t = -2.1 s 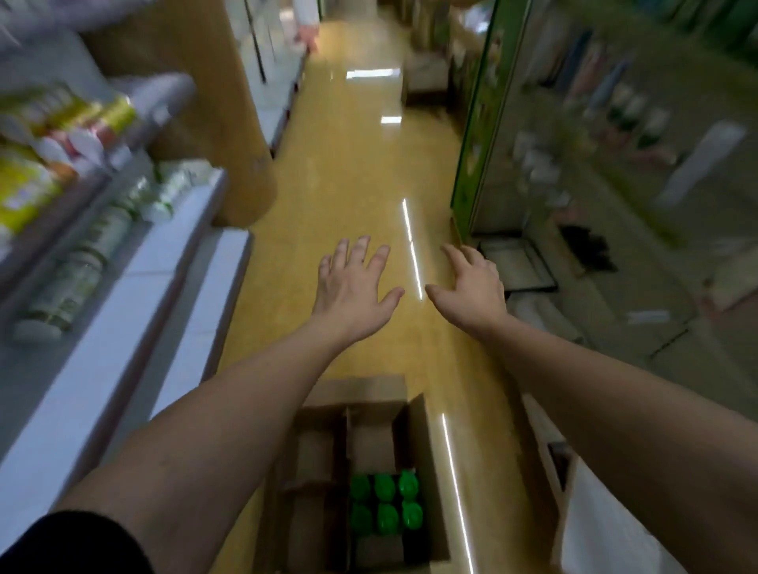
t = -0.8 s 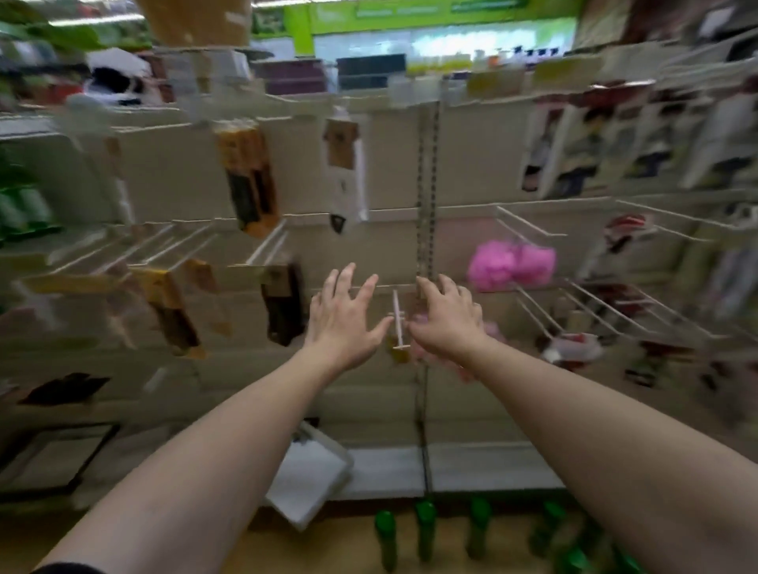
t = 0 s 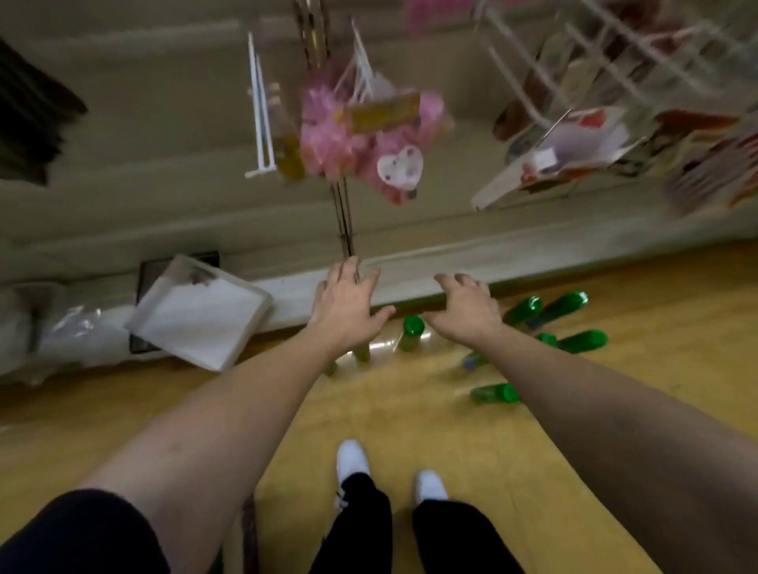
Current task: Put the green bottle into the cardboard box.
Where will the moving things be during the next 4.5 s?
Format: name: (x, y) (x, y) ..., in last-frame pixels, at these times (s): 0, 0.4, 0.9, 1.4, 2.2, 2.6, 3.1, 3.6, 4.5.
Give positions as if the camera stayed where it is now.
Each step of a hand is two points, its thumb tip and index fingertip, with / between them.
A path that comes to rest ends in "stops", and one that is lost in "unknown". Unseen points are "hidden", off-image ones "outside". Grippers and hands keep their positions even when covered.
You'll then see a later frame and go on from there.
green spray bottle with yellow label: (361, 352) (361, 352) (361, 340) (360, 339) (360, 343) (323, 324) outside hidden outside
green spray bottle: (410, 334) (410, 334) (407, 331) (404, 333) (404, 332) (379, 321) (14, 388) hidden outside
left hand: (392, 303)/(375, 265) (373, 339)/(356, 312) (376, 348)/(353, 324) (374, 344)/(352, 322) (367, 351)/(352, 331) (332, 327)/(305, 303) outside unknown
right hand: (422, 312)/(438, 273) (406, 330)/(418, 305) (402, 340)/(407, 308) (401, 338)/(400, 322) (401, 339)/(402, 314) (369, 317)/(359, 288) outside unknown

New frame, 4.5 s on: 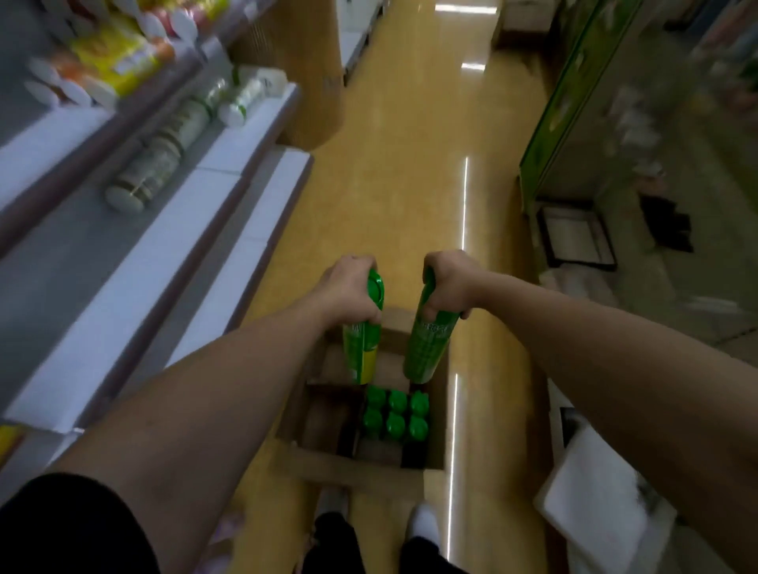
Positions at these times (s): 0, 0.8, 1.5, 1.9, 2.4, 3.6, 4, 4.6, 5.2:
green spray bottle with yellow label: (364, 331) (372, 415) (371, 449) (370, 447) (371, 448) hidden hidden hidden hidden
green spray bottle: (429, 334) (398, 427) (388, 451) (387, 450) (388, 450) hidden hidden hidden hidden
left hand: (385, 321)/(374, 275) (377, 431)/(374, 401) (376, 460)/(372, 436) (371, 460)/(370, 435) (369, 461)/(371, 433) (404, 61)/outside (616, 41)/outside outside outside
right hand: (425, 321)/(429, 284) (395, 435)/(406, 409) (383, 460)/(392, 439) (379, 458)/(397, 437) (378, 457)/(397, 441) (429, 97)/(465, 16) (634, 96)/outside outside outside

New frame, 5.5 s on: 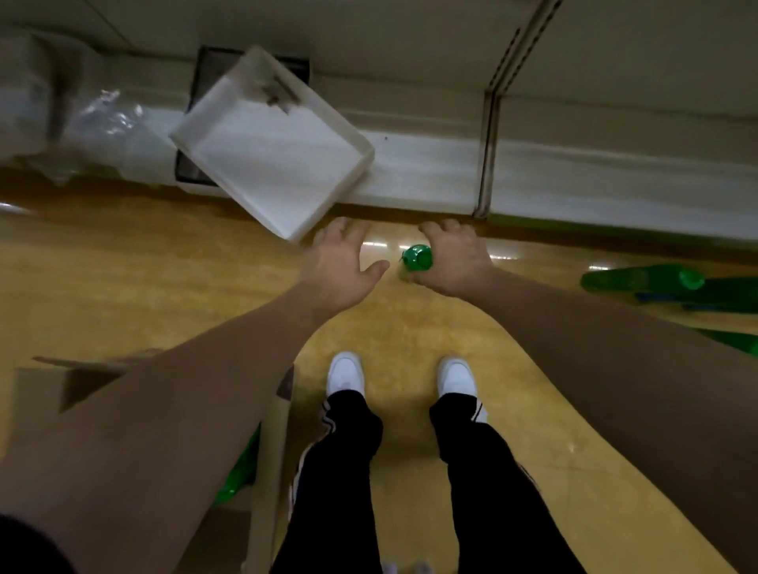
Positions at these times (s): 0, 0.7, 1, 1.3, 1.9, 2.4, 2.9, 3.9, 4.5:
green spray bottle: (416, 260) (406, 264) (387, 265) (194, 287) hidden outside (127, 511) (224, 423) (126, 513)
left hand: (386, 258)/(363, 219) (370, 274)/(347, 249) (329, 280)/(288, 253) outside unknown
right hand: (406, 272)/(424, 227) (414, 276)/(410, 248) (396, 282)/(377, 229) (100, 321)/outside unknown

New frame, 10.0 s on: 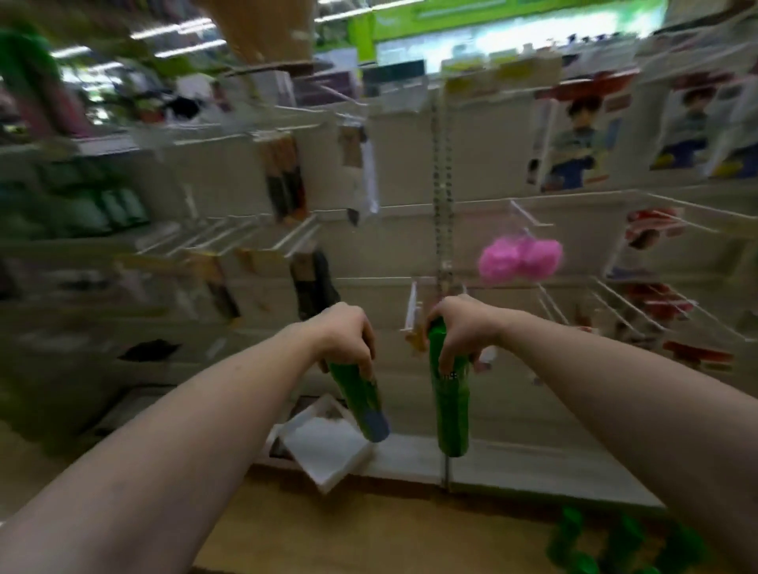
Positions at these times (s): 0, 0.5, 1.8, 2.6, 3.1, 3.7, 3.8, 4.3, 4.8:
green spray bottle with blue base: (359, 398) (164, 424) outside outside outside outside outside outside hidden
green spray bottle with blue base: (450, 391) (258, 385) outside outside outside outside outside outside hidden
left hand: (373, 371)/(372, 356) (172, 397)/(161, 385) outside outside outside outside outside outside outside
right hand: (442, 369)/(432, 337) (242, 370)/(228, 350) outside outside outside outside outside outside outside

